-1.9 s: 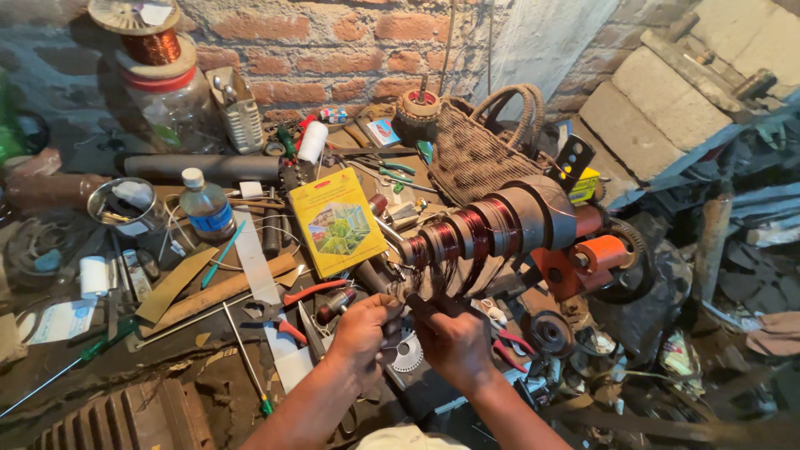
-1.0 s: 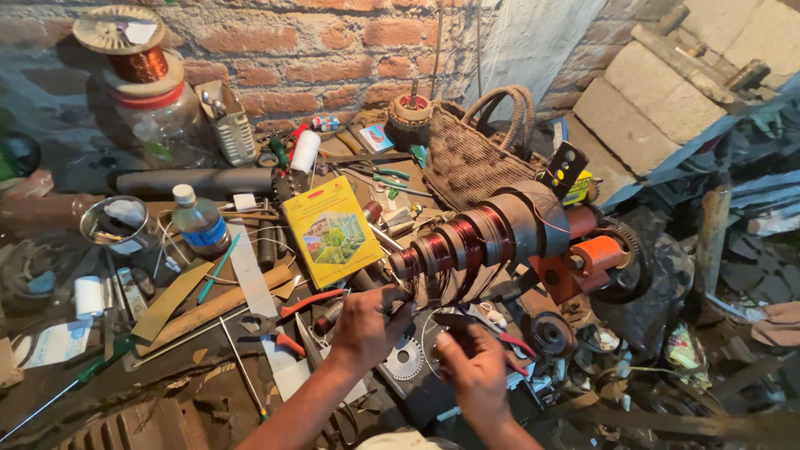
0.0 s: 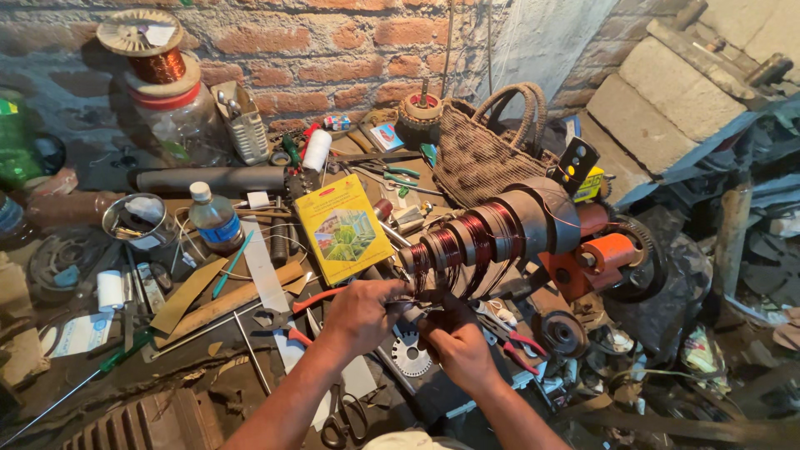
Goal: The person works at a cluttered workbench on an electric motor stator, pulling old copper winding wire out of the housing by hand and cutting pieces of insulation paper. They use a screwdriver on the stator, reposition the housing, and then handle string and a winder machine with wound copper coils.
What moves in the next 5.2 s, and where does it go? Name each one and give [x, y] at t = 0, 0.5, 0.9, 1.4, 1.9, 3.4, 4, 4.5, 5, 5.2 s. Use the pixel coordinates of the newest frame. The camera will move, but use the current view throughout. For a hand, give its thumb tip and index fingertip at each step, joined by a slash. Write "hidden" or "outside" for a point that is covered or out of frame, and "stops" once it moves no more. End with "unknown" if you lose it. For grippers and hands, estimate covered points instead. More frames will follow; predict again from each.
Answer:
thin piece of tie string: [420, 306] [432, 330] [426, 323] [431, 342] hidden hidden [419, 311] hidden hidden hidden
left hand: [399, 308]/[406, 289] [412, 309]/[414, 315] [411, 309]/[413, 315] [395, 307]/[396, 307] [413, 306]/[406, 304] [410, 318]/[417, 306] [408, 317]/[410, 303] [374, 296]/[374, 284] [378, 280]/[377, 266] [382, 279]/[381, 265]
right hand: [425, 327]/[418, 299] [446, 320]/[437, 313] [428, 327]/[425, 324] [424, 323]/[423, 325] [422, 316]/[423, 320] [424, 316]/[422, 315] [421, 323]/[419, 315] [406, 322]/[397, 309] [411, 318]/[404, 308] [413, 319]/[407, 310]

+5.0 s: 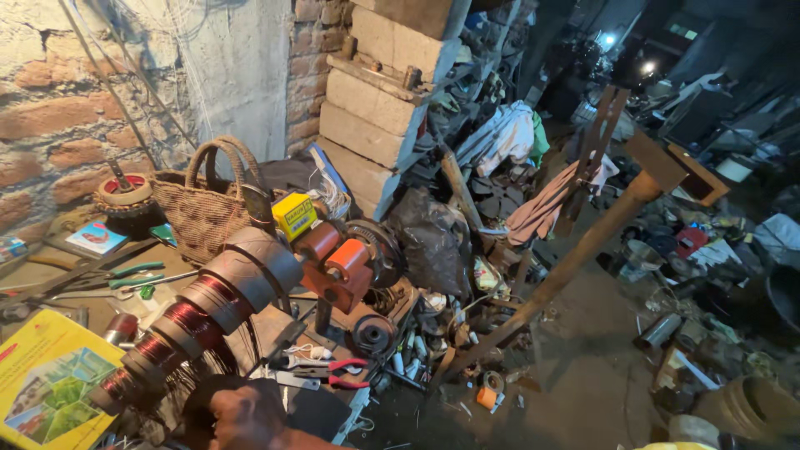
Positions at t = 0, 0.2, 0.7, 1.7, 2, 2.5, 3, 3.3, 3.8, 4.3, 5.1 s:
thin piece of tie string: hidden hidden hidden hidden hidden hidden hidden [187, 424] hidden hidden [149, 412]
left hand: [144, 414]/[135, 400] [149, 410]/[139, 396] [156, 405]/[146, 390] [162, 402]/[150, 385] [170, 403]/[161, 384] [165, 416]/[164, 393] [169, 435]/[159, 426] [168, 424]/[162, 430] [160, 431]/[160, 424] outside/[168, 424] [155, 438]/[156, 440]
right hand: [191, 438]/[176, 432] [195, 436]/[184, 430] [195, 434]/[190, 426] [188, 443]/[182, 428] [189, 448]/[174, 442] [189, 448]/[177, 442] [215, 414]/[217, 399] [205, 428]/[203, 423] [186, 424]/[185, 419] [185, 426]/[193, 421] [199, 413]/[207, 401]

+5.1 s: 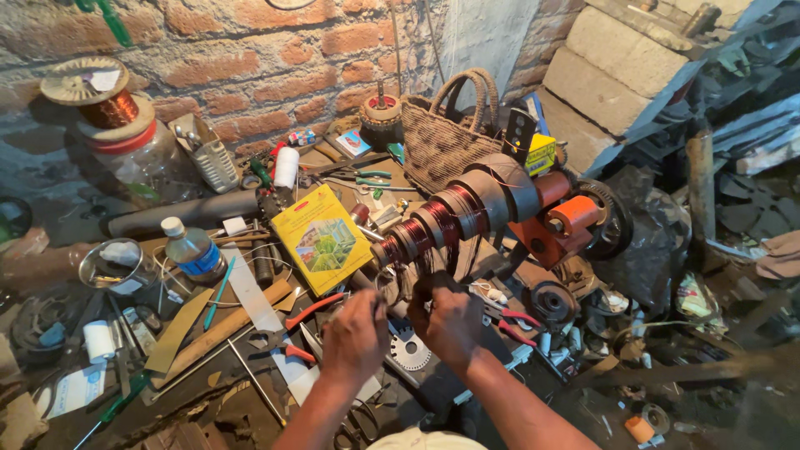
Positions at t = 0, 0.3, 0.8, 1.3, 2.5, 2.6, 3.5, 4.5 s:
thin piece of tie string: [381, 283] [387, 303] [396, 337] [441, 331] [448, 312] [449, 315] [424, 336] hidden
stepped winder form with copper coils: [456, 215] [456, 215] [456, 215] [456, 215] [426, 214] [429, 214] [447, 214] [439, 220]
left hand: [382, 303]/[380, 305] [394, 333]/[386, 323] [395, 308]/[395, 300] [431, 342]/[434, 317] [403, 286]/[397, 278] [402, 281]/[401, 276] [413, 327]/[410, 295] [384, 303]/[394, 300]
right hand: [412, 300]/[419, 293] [413, 315]/[408, 320] [407, 360]/[400, 356] [449, 331]/[446, 342] [463, 307]/[460, 300] [455, 301]/[452, 294] [415, 290]/[409, 289] [424, 340]/[416, 323]

